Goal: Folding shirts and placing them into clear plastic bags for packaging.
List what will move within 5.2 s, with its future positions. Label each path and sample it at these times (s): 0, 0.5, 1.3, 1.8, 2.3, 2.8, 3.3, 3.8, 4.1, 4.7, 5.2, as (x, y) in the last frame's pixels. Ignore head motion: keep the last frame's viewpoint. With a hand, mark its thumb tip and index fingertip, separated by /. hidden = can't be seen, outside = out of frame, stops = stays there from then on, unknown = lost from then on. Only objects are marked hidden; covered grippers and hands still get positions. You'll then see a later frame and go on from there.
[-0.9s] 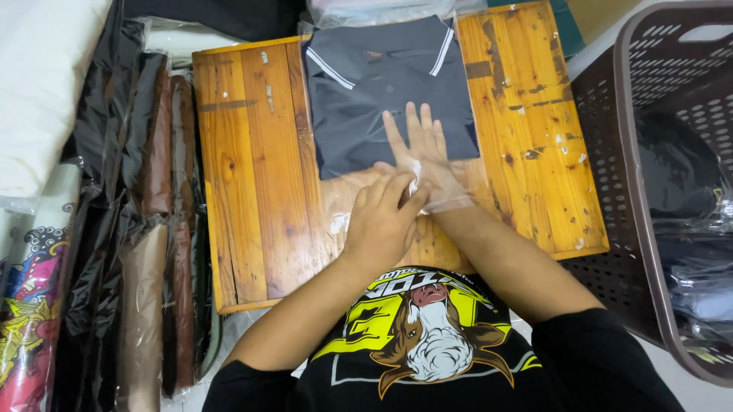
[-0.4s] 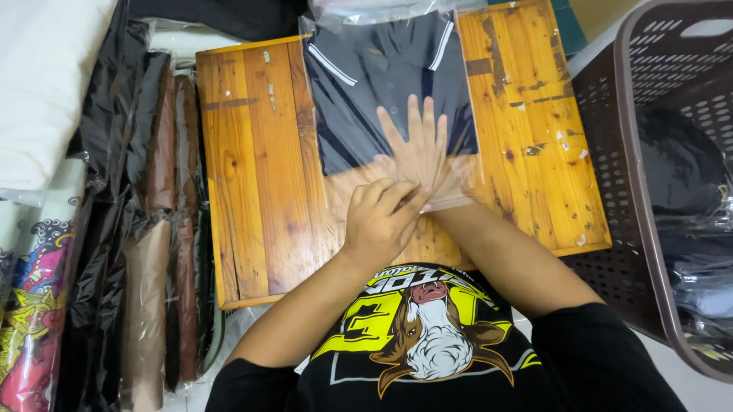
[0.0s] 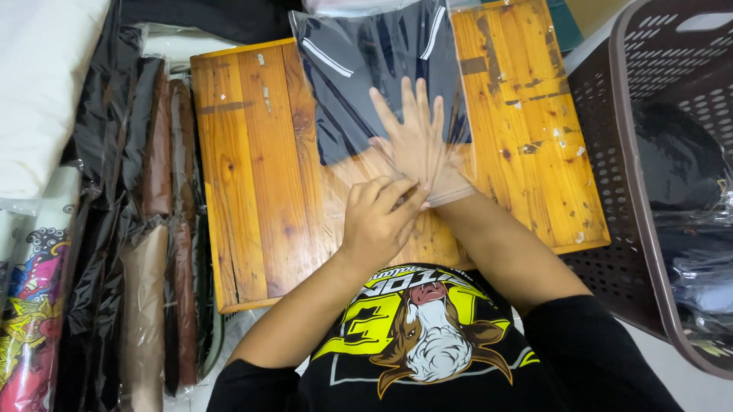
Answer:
folded navy polo shirt: (385, 82) (388, 91) (396, 106) (399, 101) (394, 100) stops
clear plastic bag: (387, 108) (390, 112) (398, 131) (401, 126) (398, 127) stops
left hand: (419, 207)/(428, 191) (373, 223)/(350, 228) (435, 260)/(411, 226) (432, 258)/(411, 215) (427, 255)/(399, 195) (425, 253)/(398, 214) (399, 251)/(380, 197) (402, 253)/(377, 200) (401, 252)/(378, 199) (407, 252)/(393, 200) (438, 269)/(418, 219)
right hand: (371, 143)/(371, 92) (382, 161)/(403, 108) (383, 179)/(390, 137) (387, 164)/(388, 123) (398, 170)/(390, 127) (357, 181)/(350, 139) (359, 184)/(340, 154) (358, 189)/(338, 165) (357, 187)/(333, 160) (398, 177)/(396, 139) (396, 182)/(405, 134)

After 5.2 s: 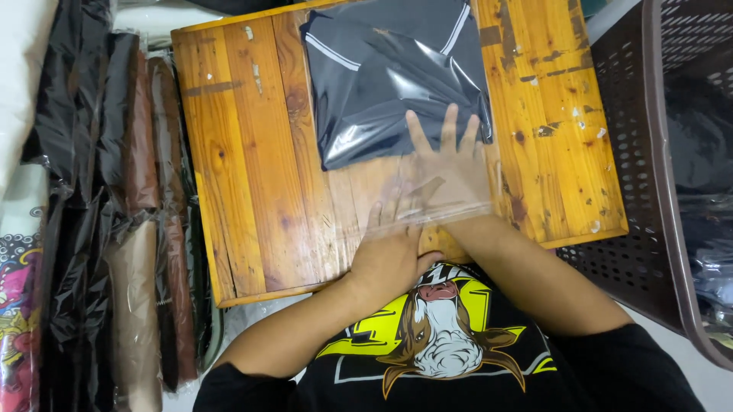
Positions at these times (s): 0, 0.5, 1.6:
left hand: (445, 260)/(424, 207) (442, 262)/(421, 210) (333, 173)/(318, 156)
right hand: (401, 167)/(410, 114) (413, 144)/(412, 106) (527, 158)/(525, 152)

